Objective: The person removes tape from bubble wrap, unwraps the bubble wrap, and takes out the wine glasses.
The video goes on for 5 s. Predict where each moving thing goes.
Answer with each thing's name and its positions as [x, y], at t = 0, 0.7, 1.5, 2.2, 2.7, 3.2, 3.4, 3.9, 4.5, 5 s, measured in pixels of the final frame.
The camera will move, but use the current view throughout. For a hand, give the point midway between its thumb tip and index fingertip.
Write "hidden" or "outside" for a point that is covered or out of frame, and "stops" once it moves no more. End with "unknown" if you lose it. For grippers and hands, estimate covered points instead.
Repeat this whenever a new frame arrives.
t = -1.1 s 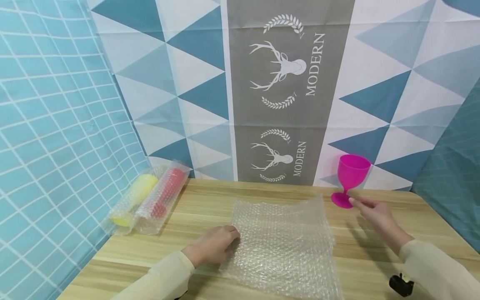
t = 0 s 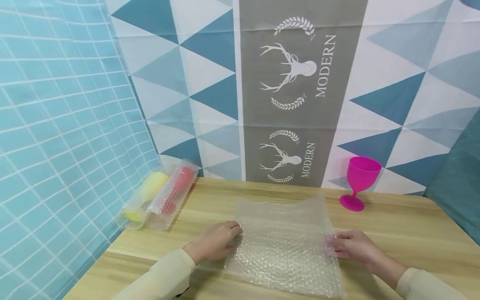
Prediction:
clear bubble wrap sheet: [283, 246] [284, 244] [282, 243] [282, 243] [282, 243] [282, 243] [282, 243] [282, 243] [286, 242] [293, 239]
red plastic wine glass: [177, 191] [177, 191] [181, 186] [185, 185] [183, 189] [186, 190] [186, 191] [187, 192] [191, 200] [199, 206]
clear bubble wrap sheet: [173, 196] [173, 196] [178, 193] [183, 192] [180, 197] [184, 196] [185, 196] [185, 198] [190, 207] [197, 214]
left hand: [234, 242] [203, 206] [167, 195] [177, 196] [162, 194] [169, 198] [175, 199] [174, 200] [177, 212] [184, 220]
right hand: [325, 244] [326, 244] [318, 251] [319, 252] [319, 251] [319, 251] [319, 250] [320, 249] stops

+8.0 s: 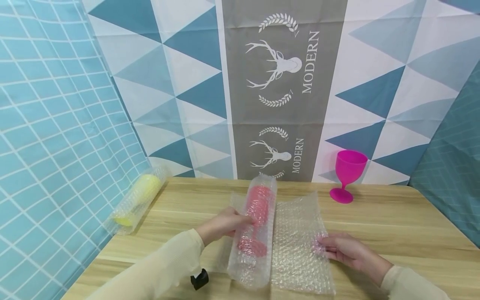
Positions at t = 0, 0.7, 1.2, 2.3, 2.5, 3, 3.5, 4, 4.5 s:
red plastic wine glass: [257, 217] [271, 222] [272, 222] [273, 222] [272, 223] [273, 223] [272, 224] [274, 223] [276, 224]
clear bubble wrap sheet: [254, 230] [271, 234] [274, 235] [275, 235] [274, 235] [274, 235] [274, 236] [275, 235] [278, 236]
left hand: [248, 228] [264, 232] [265, 232] [263, 232] [264, 233] [265, 234] [265, 234] [266, 234] [269, 236]
right hand: [312, 244] [310, 246] [309, 244] [301, 200] [292, 195] [272, 199] [267, 200] [269, 202] [273, 203]

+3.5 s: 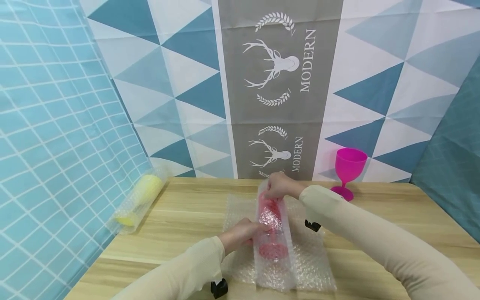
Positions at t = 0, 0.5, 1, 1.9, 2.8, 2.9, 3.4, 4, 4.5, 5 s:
left hand: [264, 233] [265, 233] [268, 234] [266, 235] [267, 235] [268, 236] stops
right hand: [266, 199] [268, 201] [272, 202] [272, 201] [280, 200] [281, 200] [283, 200] [287, 200] [282, 199] [293, 195]

